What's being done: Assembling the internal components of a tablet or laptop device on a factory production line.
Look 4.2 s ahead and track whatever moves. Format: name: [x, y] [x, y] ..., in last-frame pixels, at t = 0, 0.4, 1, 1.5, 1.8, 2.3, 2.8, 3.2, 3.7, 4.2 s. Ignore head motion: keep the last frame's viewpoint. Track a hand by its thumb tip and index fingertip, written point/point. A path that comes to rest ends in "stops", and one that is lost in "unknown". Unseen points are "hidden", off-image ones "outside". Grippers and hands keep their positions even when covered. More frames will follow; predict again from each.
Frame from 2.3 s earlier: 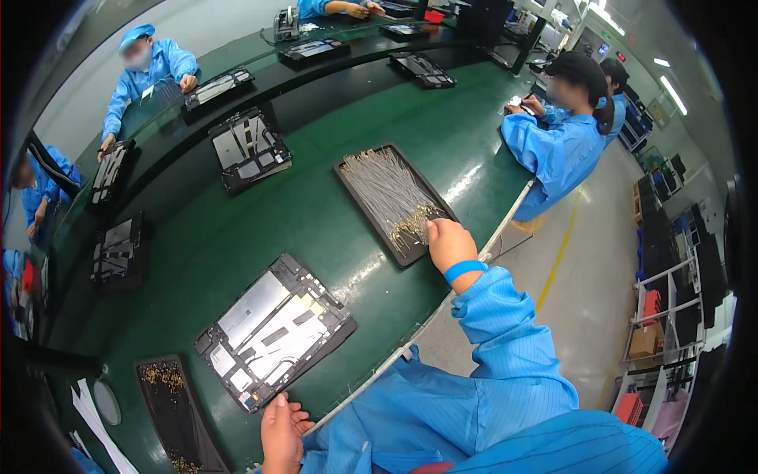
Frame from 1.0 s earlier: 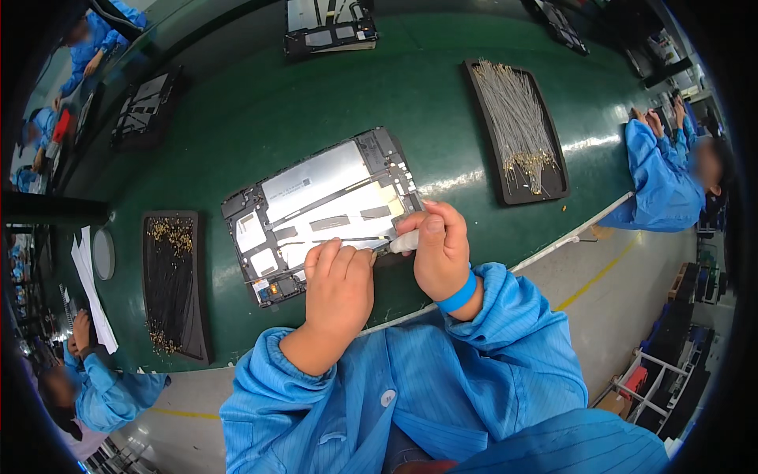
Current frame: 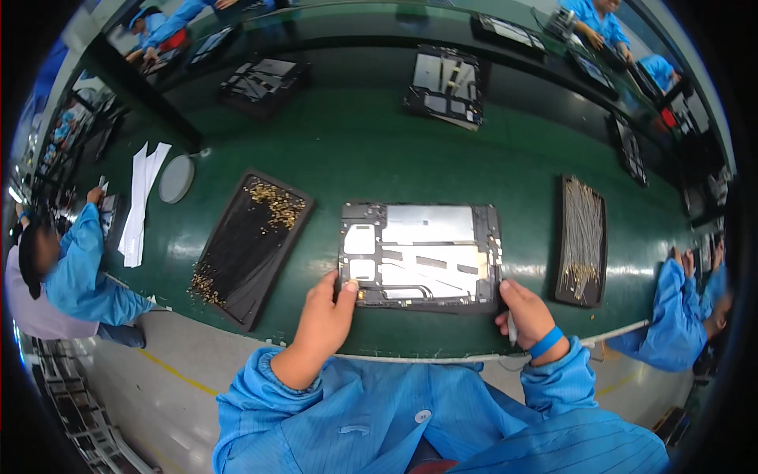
open tablet chassis: [419, 256] [371, 176] [321, 71] [300, 74] stops
open tablet chassis: [447, 87] [447, 87] [447, 87] [439, 88] [436, 116] [453, 297] [457, 264] stops
small white-wrapped pressing tool: [512, 329] [464, 248] [381, 143] [443, 137] [455, 185] [409, 380] [426, 380] [441, 379] [462, 378] [454, 316]
thin black cable with gold connectors: hidden hidden hidden hidden hidden hidden hidden hidden [371, 325] [364, 305]
left hand: [350, 283]/[335, 269] [348, 261]/[335, 248] [393, 288]/[380, 279] [390, 291]/[380, 284] [377, 270]/[371, 276] [408, 265]/[412, 249] [246, 220]/[239, 222] [297, 250]/[291, 244] [403, 348]/[413, 336] [413, 313]/[417, 304]
right hand: [509, 280]/[500, 281] [453, 188]/[443, 216] [387, 95]/[391, 108] [462, 103]/[454, 116] [456, 146]/[452, 155] [392, 383]/[386, 374] [414, 365]/[405, 355] [408, 323]/[393, 322] [432, 341]/[417, 345] [470, 289]/[473, 266]

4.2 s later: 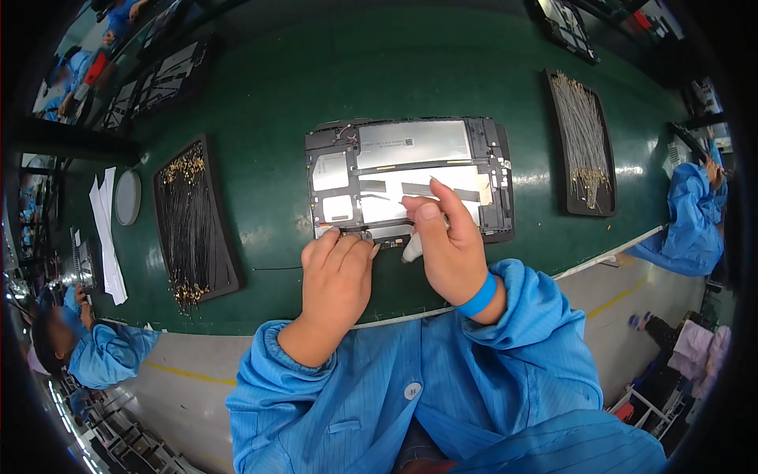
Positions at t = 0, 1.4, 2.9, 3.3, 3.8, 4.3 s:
small white-wrapped pressing tool: [412, 248] [416, 212] hidden hidden hidden [507, 318]
thin black cable with gold connectors: [291, 268] [309, 269] [403, 154] stops
thin gray cable with gold connectors: hidden hidden [626, 260] [631, 263] [628, 257] [461, 269]
left hand: [370, 255]/[369, 244] [307, 258]/[319, 259] [330, 253]/[343, 256] [333, 256]/[345, 257] [338, 270]/[342, 267] [439, 277]/[449, 269]
right hand: [420, 212]/[421, 184] [438, 171]/[423, 161] [589, 208]/[590, 208] [597, 216]/[598, 209] [588, 226]/[589, 220] [486, 268]/[463, 270]

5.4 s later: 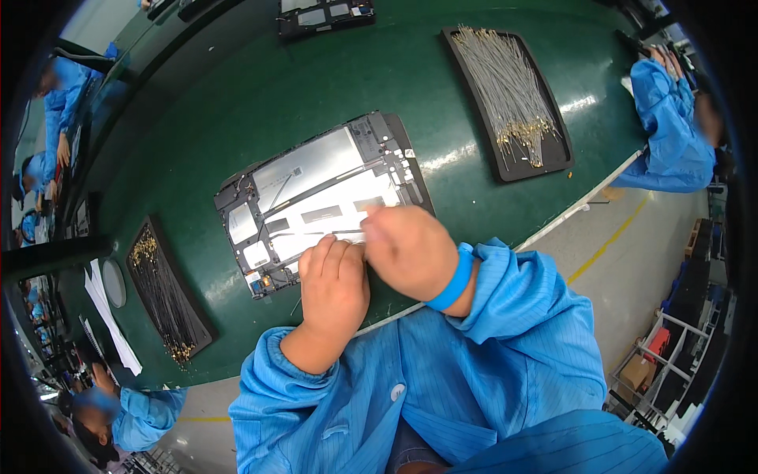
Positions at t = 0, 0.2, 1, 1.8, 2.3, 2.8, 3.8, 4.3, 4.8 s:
open tablet chassis: [320, 204] [320, 204] [271, 210] [100, 172] stops
open tablet chassis: [324, 14] [324, 14] [324, 14] [274, 22] [241, 74] [302, 242] [329, 236] stops
small white-wrapped pressing tool: hidden hidden [428, 257] [328, 65] [306, 159] [332, 220] [386, 333] hidden hidden
thin black cable with gold connectors: hidden hidden hidden hidden hidden hidden hidden [257, 341] [270, 353]
left hand: [356, 265]/[357, 250] [348, 264]/[349, 247] [212, 265]/[213, 259] [220, 293]/[216, 283] [213, 273]/[212, 270] [251, 290]/[261, 262] [159, 294]/[164, 296] [249, 336]/[240, 340] [337, 338]/[333, 330]
right hand: [369, 236]/[366, 206] [347, 241]/[340, 205] [385, 212]/[397, 210] [321, 25]/[315, 42] [282, 104]/[280, 120] [326, 362]/[333, 350] [340, 339]/[336, 321] [295, 349]/[288, 331] [350, 330]/[350, 329]

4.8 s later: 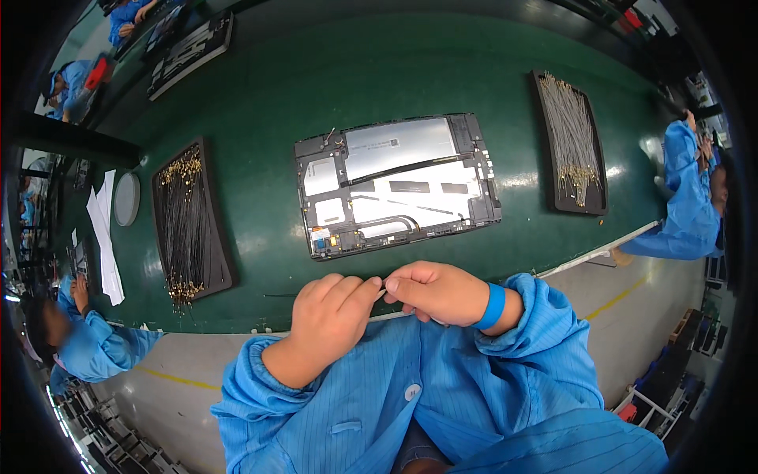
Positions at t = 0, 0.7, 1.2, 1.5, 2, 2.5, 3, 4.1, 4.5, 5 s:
small white-wrapped pressing tool: hidden [393, 235] [393, 235] [394, 230] [395, 222] [404, 215] [365, 214] hidden hidden [499, 292]
thin black cable with gold connectors: [289, 295] [288, 277] [285, 276] [283, 278] [313, 262] [351, 269] [350, 268] [385, 146] stops
thin gray cable with gold connectors: hidden hidden hidden hidden hidden hidden hidden hidden [585, 178] [453, 299]
left hand: [368, 296]/[371, 282] [365, 256]/[364, 245] [366, 258]/[365, 246] [362, 263]/[360, 250] [293, 253]/[304, 252] [367, 287]/[365, 275] [367, 272]/[369, 263] [322, 255]/[348, 264] [331, 260]/[351, 267] [428, 306]/[438, 289]
right hand: [391, 284]/[384, 291] [407, 222]/[406, 200] [409, 220]/[406, 205] [357, 237]/[367, 236] [408, 187]/[399, 177] [420, 168]/[403, 159] [357, 217]/[353, 203] [579, 166]/[585, 167] [591, 185]/[589, 190] [478, 292]/[470, 290]

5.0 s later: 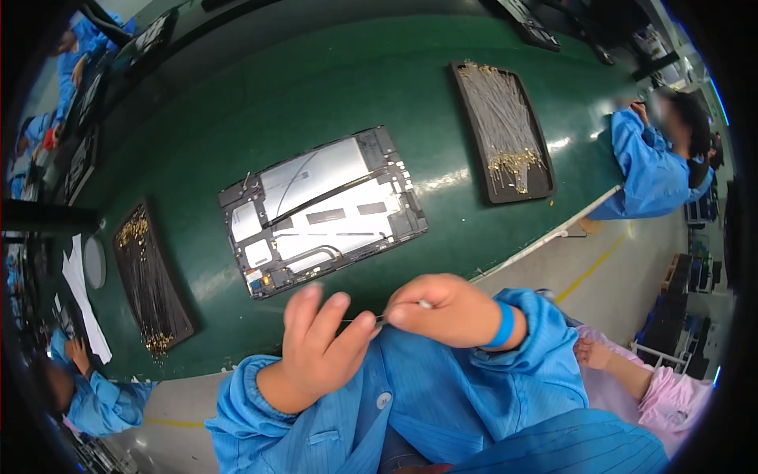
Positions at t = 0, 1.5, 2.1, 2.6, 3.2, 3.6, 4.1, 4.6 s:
small white-wrapped pressing tool: [424, 306] hidden [382, 237] [383, 236] hidden hidden hidden [296, 245]
thin black cable with gold connectors: [289, 185] [289, 185] [302, 165] [253, 180] [222, 265] [212, 258] [220, 265] [235, 237]
left hand: [360, 326]/[361, 313] [354, 268]/[357, 252] [293, 176]/[277, 165] [300, 179]/[295, 184] [195, 249]/[201, 246] [199, 221]/[208, 216] [202, 244]/[210, 244] [209, 208]/[214, 212]
right hand: [399, 310]/[395, 307] [373, 237]/[377, 230] [392, 203]/[385, 189] [384, 191]/[377, 181] [360, 262]/[358, 248] [330, 259]/[328, 243] [327, 259]/[331, 246] [291, 252]/[301, 237]

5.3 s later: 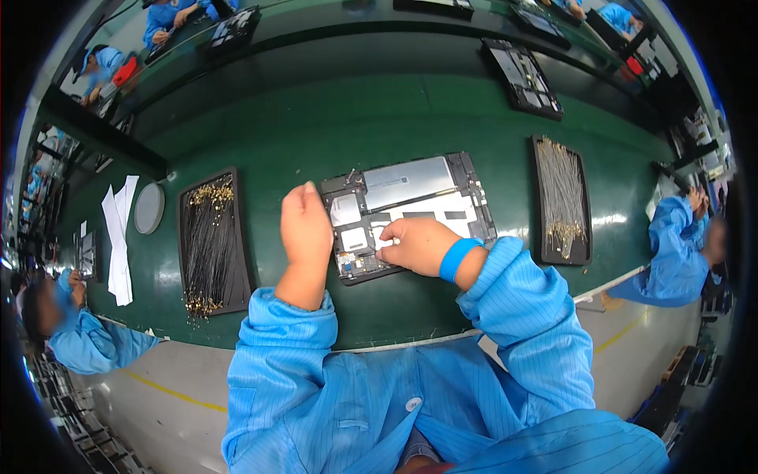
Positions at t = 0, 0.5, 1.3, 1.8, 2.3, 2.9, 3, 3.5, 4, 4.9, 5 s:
small white-wrapped pressing tool: [392, 242] hidden hidden hidden hidden hidden [401, 263] [397, 256] hidden hidden hidden
thin black cable with gold connectors: [339, 229] [332, 253] [331, 251] [331, 250] [331, 252] [332, 248] [335, 230] [361, 208] [371, 213] [362, 213] [363, 213]
left hand: [308, 188]/[307, 191] [289, 225]/[293, 225] unknown
right hand: [379, 258]/[389, 250] [395, 282]/[401, 269] [392, 278]/[398, 268] [392, 277]/[400, 268] [392, 279]/[399, 269] [390, 277]/[394, 270] [391, 264]/[393, 260] [388, 260]/[398, 263] [385, 262]/[398, 265] [388, 247]/[401, 249] [393, 238]/[403, 248]

